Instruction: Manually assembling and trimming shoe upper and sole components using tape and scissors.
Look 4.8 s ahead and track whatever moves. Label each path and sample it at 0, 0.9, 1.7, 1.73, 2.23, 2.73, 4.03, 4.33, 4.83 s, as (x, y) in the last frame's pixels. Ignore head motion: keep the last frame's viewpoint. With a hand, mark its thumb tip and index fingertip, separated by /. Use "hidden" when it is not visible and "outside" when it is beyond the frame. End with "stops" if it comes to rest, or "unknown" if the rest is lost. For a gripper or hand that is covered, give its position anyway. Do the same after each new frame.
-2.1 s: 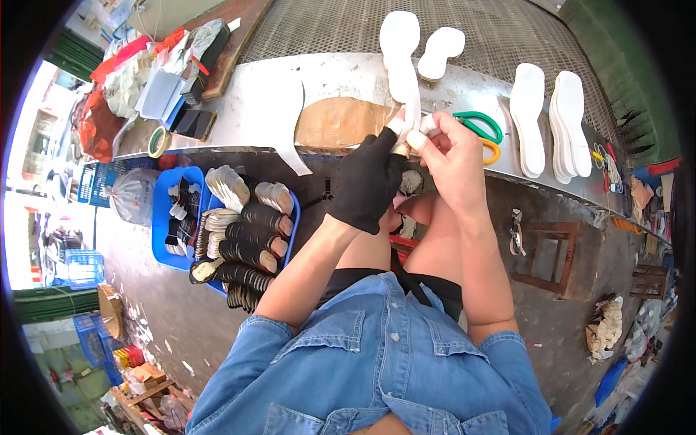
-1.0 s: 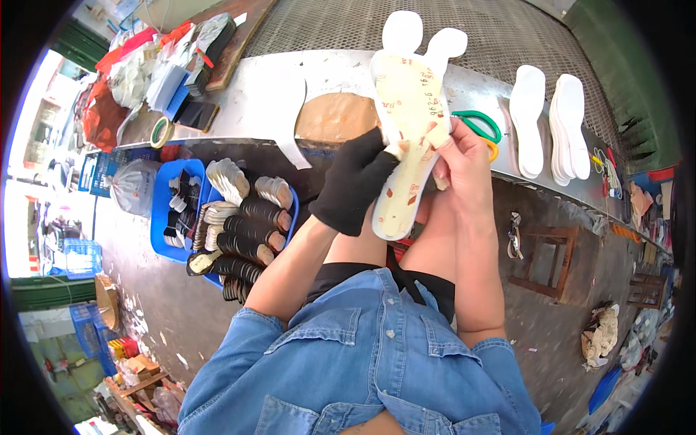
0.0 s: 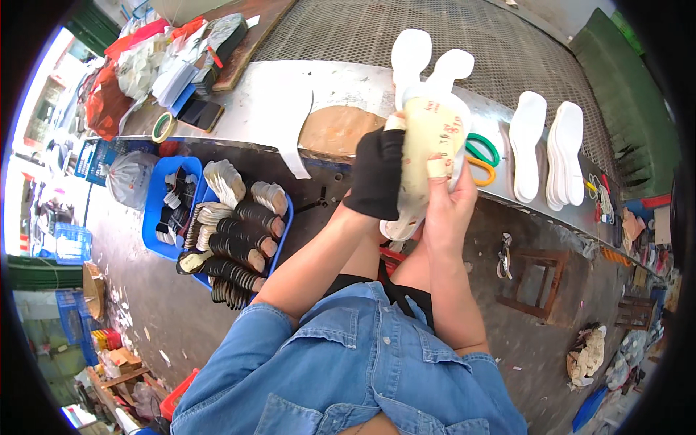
cream insole wrapped in white cover: (428, 152) (407, 150) (528, 139) stops
white cover piece with tail strip: (283, 111) (283, 111) (282, 103) (280, 104) (341, 119) (396, 129) (372, 155) (377, 146) (381, 137)
white cover piece with tail strip: hidden hidden hidden hidden hidden (397, 203) (300, 100) stops
cream printed insole board with white face: (411, 57) (411, 57) (411, 57) (411, 57) (411, 57) (411, 57) (406, 54) (446, 82) (430, 170)
left hand: (385, 122)/(400, 142) (367, 131)/(390, 133) (281, 104)/(265, 98) (273, 104)/(255, 99) (342, 138)/(326, 129) (380, 140)/(379, 126) (342, 150)/(357, 146) (350, 132)/(369, 130) (361, 113)/(382, 109)
right hand: (439, 157)/(436, 142) (450, 191)/(419, 180) (438, 182)/(442, 172) (422, 185)/(424, 177) (374, 129)/(377, 126) (418, 152)/(415, 143) (399, 73)/(414, 58) (462, 86)/(459, 74) (449, 206)/(449, 173)

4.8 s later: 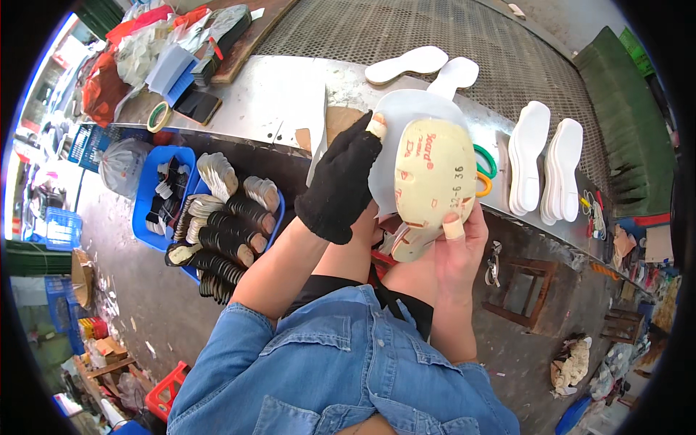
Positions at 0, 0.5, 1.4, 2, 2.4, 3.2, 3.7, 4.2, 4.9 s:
white cover piece with tail strip: (387, 147) (383, 117) (366, 145) (363, 134) (393, 130) (377, 124) (394, 132) (381, 128) (425, 173)
cream printed insole board with white face: (433, 183) (418, 174) (397, 147) (394, 143) (414, 143) (407, 146) (417, 158) (413, 148) (448, 199)
left hand: (369, 120)/(389, 116) (375, 123)/(402, 129) (371, 177)/(379, 159) (389, 177)/(396, 157) (408, 194)/(405, 168) (393, 159)/(390, 131) (413, 198)/(414, 163) (409, 181)/(408, 151) (381, 153)/(372, 121)
right hand: (449, 220)/(451, 186) (436, 205)/(436, 180) (427, 199)/(416, 196) (416, 199)/(410, 198) (441, 182)/(442, 147) (447, 181)/(435, 178) (458, 138)/(431, 142) (436, 168)/(438, 161) (472, 159)/(452, 154)

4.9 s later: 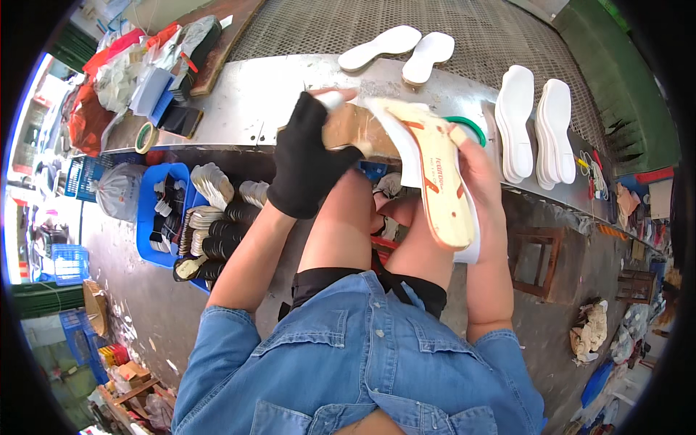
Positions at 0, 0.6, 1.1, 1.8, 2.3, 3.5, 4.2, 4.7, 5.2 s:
white cover piece with tail strip: (405, 147) (386, 170) (380, 176) (382, 173) (349, 204) (338, 234) (394, 118) (383, 84) (413, 108)
cream printed insole board with white face: (438, 174) (407, 88) (398, 91) (402, 80) (400, 135) (401, 188) (443, 129) (397, 146) (382, 174)
left hand: (360, 135)/(348, 104) (374, 137)/(381, 135) (380, 152)/(378, 145) (375, 167)/(373, 152) (378, 173)/(370, 154) (359, 218)/(391, 153) (390, 140)/(416, 159) (384, 102)/(399, 109) (380, 132)/(394, 144)
right hand: (457, 129)/(436, 126) (387, 166)/(409, 132) (397, 161)/(401, 148) (412, 148)/(412, 144) (446, 98)/(420, 91) (478, 159)/(481, 149) (491, 139)/(493, 134) (447, 180)/(458, 168) (444, 164)/(453, 150)

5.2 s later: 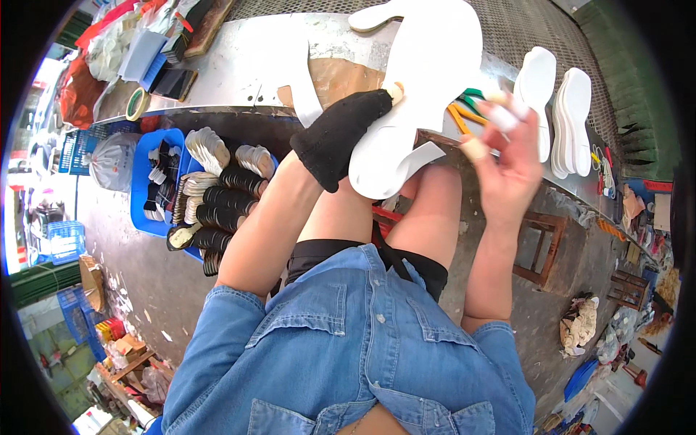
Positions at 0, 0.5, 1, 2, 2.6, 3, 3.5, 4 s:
white cover piece with tail strip: (430, 71) (435, 63) (428, 49) (393, 32) (375, 34) (307, 49) (271, 87) (269, 98)
cream printed insole board with white face: (391, 141) (392, 153) (395, 153) (391, 138) (391, 137) (401, 130) (401, 121) (394, 122)
left hand: (392, 94)/(406, 109) (409, 112)/(412, 114) (404, 103)/(410, 111) (389, 91)/(395, 82) (380, 83)/(385, 77) (391, 109)/(396, 84) (381, 114)/(381, 86) (373, 117)/(370, 94)
right hand: (465, 135)/(476, 120) (433, 110)/(441, 107) (427, 157)/(434, 149) (423, 111)/(433, 90) (401, 134)/(406, 126) (428, 121)/(417, 122) (426, 127)/(415, 123) (420, 139)/(409, 134)

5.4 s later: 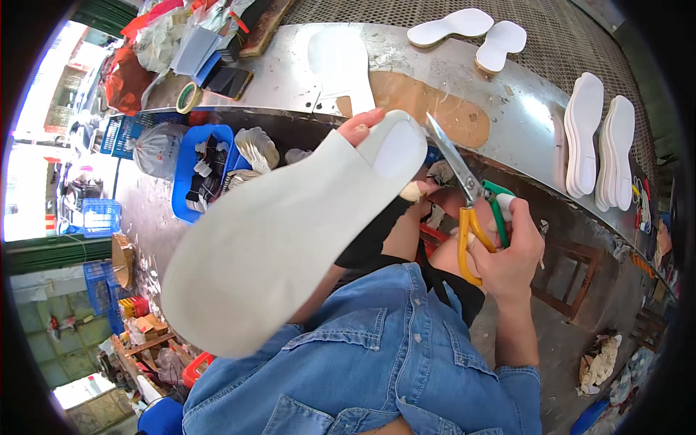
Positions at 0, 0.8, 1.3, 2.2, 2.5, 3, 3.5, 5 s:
white cover piece with tail strip: (277, 245) (282, 118) (308, 96) (315, 99) (336, 92) (443, 107) (404, 116) (465, 104)
cream printed insole board with white face: (394, 152) (391, 157) (392, 172) (429, 159) (451, 165) (415, 110) (450, 143) (498, 147)
green and yellow scissors: (476, 198) (508, 200) (502, 223) (517, 120) stops
left hand: (428, 185)/(363, 115) (374, 186)/(374, 112) (366, 210)/(405, 121) (422, 201)/(429, 122) (452, 174)/(461, 122) (417, 115)/(419, 100) (449, 157)/(449, 137) (478, 145)/(474, 133)
right hand: (469, 230)/(496, 206) (496, 230)/(520, 199) (515, 248)/(533, 217) (471, 156)/(454, 154) (474, 172)/(469, 163) (500, 170)/(506, 147) (476, 144)/(474, 162) (523, 127)/(502, 104)

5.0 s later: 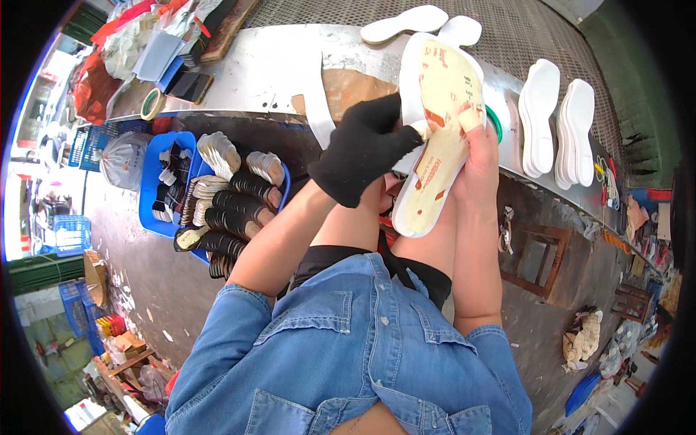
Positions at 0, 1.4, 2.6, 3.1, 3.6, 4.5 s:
white cover piece with tail strip: (410, 92) (456, 66) (446, 70) (416, 74) (398, 80) (423, 42)
cream printed insole board with white face: (444, 130) (479, 106) (439, 101) (430, 96) (419, 112) (431, 110)
left hand: (422, 129)/(420, 119) (453, 161)/(463, 133) (419, 131)/(426, 93) (413, 140)/(412, 104) (403, 118)/(408, 107) (385, 68)/(407, 83)
right hand: (468, 109)/(448, 91) (503, 119)/(477, 91) (442, 106)/(447, 108) (409, 108)/(437, 80) (430, 101)/(435, 92) (427, 117)/(429, 95)

